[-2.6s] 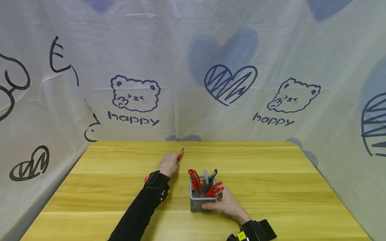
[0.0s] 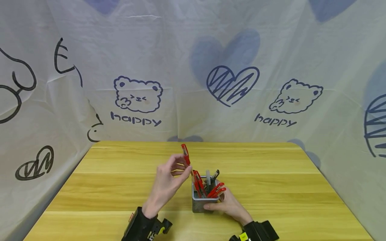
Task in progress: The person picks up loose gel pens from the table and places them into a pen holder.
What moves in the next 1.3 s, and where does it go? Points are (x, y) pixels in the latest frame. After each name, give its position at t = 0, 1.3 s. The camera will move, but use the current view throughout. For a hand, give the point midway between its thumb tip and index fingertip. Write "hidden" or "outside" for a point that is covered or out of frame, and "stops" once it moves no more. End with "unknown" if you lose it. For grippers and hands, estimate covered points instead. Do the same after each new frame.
red gel pen: (190, 167) (197, 179)
left hand: (189, 162) (195, 181)

